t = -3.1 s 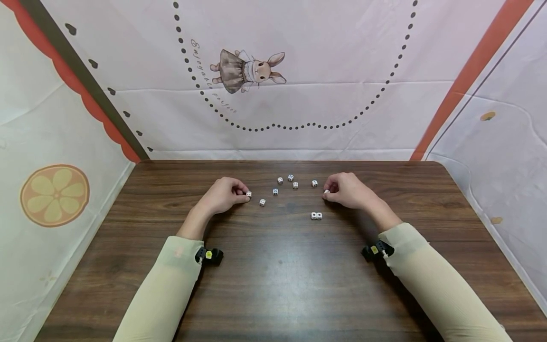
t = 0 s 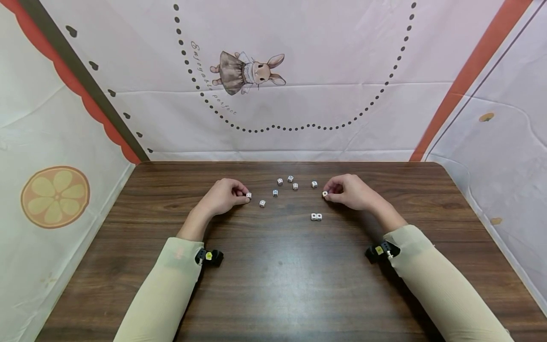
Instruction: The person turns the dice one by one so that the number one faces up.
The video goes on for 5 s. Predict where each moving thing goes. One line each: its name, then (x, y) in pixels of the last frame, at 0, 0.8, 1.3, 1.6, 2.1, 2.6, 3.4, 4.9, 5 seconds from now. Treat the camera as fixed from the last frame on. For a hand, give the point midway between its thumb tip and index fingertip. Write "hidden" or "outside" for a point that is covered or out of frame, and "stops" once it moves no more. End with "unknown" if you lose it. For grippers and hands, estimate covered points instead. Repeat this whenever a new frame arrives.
small white die: (325, 194) (326, 195) (326, 195) (327, 197) (326, 205) (326, 215) stops
right hand: (323, 196) (324, 198) (325, 198) (325, 199) (325, 208) (325, 218) (324, 217) (309, 186) (310, 187)

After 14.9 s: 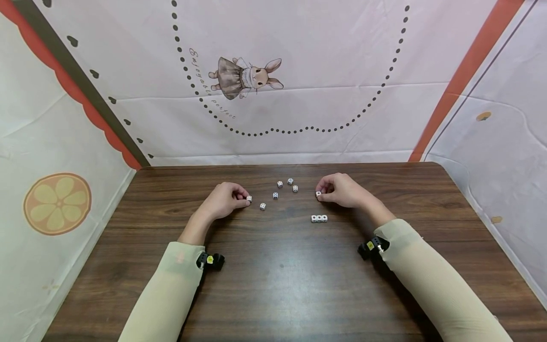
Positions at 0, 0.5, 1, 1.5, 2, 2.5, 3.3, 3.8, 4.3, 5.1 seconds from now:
small white die: (318, 194) (319, 195) (318, 194) (321, 196) (326, 200) (332, 209) (330, 218) stops
right hand: (315, 197) (316, 197) (317, 197) (319, 198) (325, 202) (331, 212) (330, 220) (328, 221) (325, 208) (301, 188)

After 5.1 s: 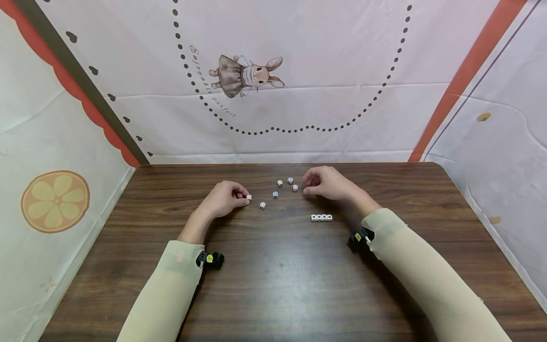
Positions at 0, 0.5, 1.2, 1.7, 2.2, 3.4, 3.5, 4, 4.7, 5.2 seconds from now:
small white die: (295, 188) (295, 187) (302, 188) (311, 189) (315, 190) (314, 191) (314, 191) (316, 191) stops
right hand: (301, 188) (291, 189) (300, 189) (308, 190) (313, 192) (311, 193) (311, 192) (314, 192) stops

